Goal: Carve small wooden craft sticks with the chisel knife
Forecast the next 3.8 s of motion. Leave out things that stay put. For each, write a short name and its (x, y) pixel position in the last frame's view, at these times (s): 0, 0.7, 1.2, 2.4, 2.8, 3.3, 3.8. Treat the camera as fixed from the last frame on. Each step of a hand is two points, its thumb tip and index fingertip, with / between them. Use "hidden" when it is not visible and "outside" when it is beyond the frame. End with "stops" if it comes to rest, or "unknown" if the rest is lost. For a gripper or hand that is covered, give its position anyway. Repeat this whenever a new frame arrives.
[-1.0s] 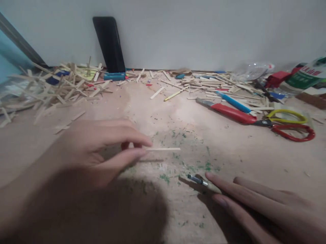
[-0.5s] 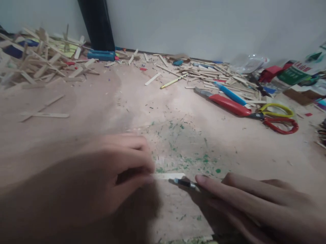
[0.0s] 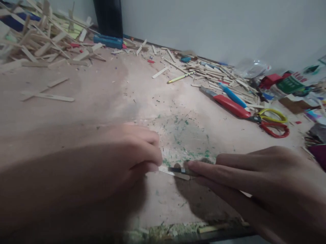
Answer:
flat wooden craft stick: (171, 174) (160, 147) (150, 149) (150, 129) (154, 135) stops
slim chisel knife: (196, 174) (210, 100) (184, 117) (181, 105) (163, 112) (155, 114) (149, 117)
left hand: (151, 159)/(142, 180) (149, 148)/(139, 146) (148, 141)/(144, 131) (159, 147)/(155, 125) (160, 155)/(160, 130) (164, 155)/(161, 131) (164, 156)/(163, 130)
right hand: (202, 181)/(190, 185) (197, 102)/(198, 58) (174, 58)/(164, 74) unknown

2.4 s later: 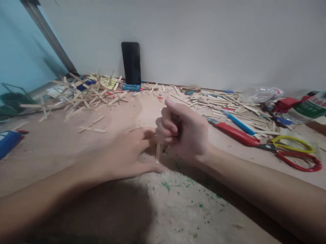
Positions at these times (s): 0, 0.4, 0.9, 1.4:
flat wooden craft stick: (158, 152) (162, 157) stops
slim chisel knife: (167, 145) (158, 147) (152, 149) (148, 152)
left hand: (165, 169)/(163, 148) (166, 176)/(168, 152) (169, 177)/(169, 153) (169, 178)/(170, 153)
right hand: (151, 93)/(178, 129) (142, 107)/(183, 131) (136, 109)/(183, 134) (134, 109)/(179, 138)

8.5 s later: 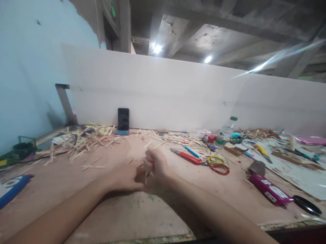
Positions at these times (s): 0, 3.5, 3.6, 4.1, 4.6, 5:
right hand: (140, 149)/(137, 149) (150, 143)/(146, 144) (149, 144)/(145, 145) (144, 145)/(142, 146) (137, 151)/(136, 150) (142, 149)/(140, 148)

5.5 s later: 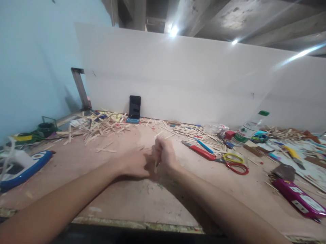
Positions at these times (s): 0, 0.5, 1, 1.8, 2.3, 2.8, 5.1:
flat wooden craft stick: (155, 169) (159, 167) (167, 172) (171, 173) stops
slim chisel knife: hidden (169, 157) (178, 165) (170, 167) (168, 169) (165, 170) (164, 168)
left hand: (157, 177)/(158, 166) (158, 173)/(159, 160) (162, 171)/(159, 177) (161, 172)/(163, 179) stops
right hand: (150, 136)/(148, 137) (164, 127)/(160, 132) (179, 129)/(189, 152) (172, 133)/(184, 158) (166, 142)/(185, 158) (164, 151)/(185, 162) (162, 151)/(181, 164)

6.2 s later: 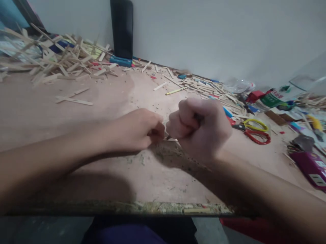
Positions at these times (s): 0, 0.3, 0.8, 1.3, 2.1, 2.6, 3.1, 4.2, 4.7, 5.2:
slim chisel knife: (169, 137) (172, 133) (174, 134) (169, 135) (170, 134) (173, 134) (166, 139) (174, 138) (182, 137) hidden
right hand: (184, 76)/(196, 124) (189, 81)/(210, 118) (188, 96)/(220, 132) (184, 90)/(213, 130) (169, 91)/(205, 116) (185, 87)/(206, 114) (169, 107)/(207, 134) (188, 135)/(195, 147) (176, 143)/(177, 142) unknown

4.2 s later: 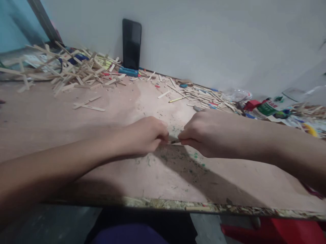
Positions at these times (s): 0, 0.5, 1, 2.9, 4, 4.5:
slim chisel knife: (177, 141) (184, 140) hidden (189, 138) (178, 138) (185, 144)
left hand: (171, 150)/(165, 144) (168, 148)/(164, 144) (162, 143)/(161, 145) (160, 140)/(160, 148) (175, 148)/(163, 144) (168, 146)/(163, 144)
right hand: (190, 139)/(196, 150) (179, 146)/(179, 145) unknown

